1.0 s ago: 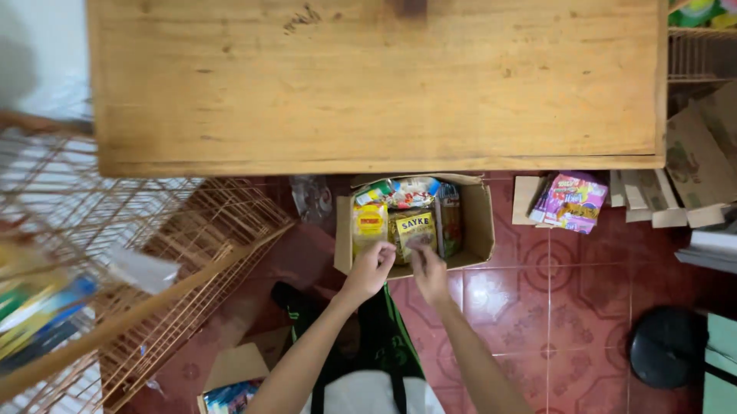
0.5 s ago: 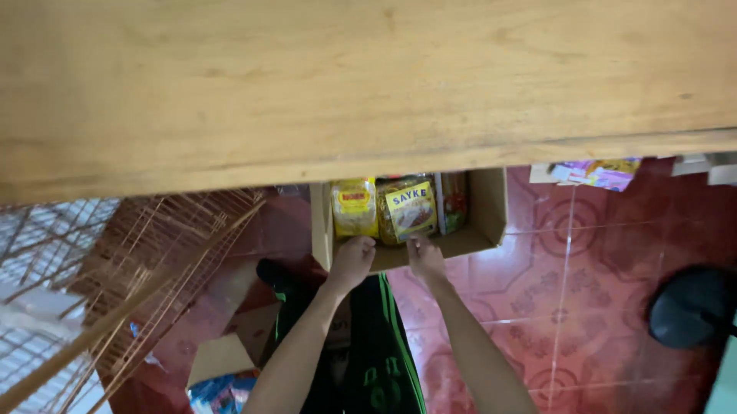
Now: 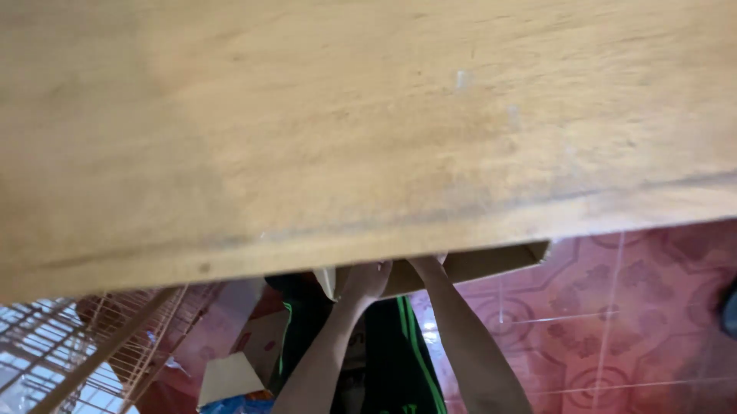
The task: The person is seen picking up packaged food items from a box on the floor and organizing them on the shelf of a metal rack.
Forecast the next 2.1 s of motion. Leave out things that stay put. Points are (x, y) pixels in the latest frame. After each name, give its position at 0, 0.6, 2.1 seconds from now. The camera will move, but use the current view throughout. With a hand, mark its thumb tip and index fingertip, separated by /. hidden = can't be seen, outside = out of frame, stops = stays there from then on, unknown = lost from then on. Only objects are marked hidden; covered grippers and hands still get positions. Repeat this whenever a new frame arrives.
left hand: (389, 260)/(386, 258) (384, 259)/(381, 248) outside/(215, 382)
right hand: (402, 233)/(425, 213) (407, 228)/(415, 212) (354, 386)/(370, 333)

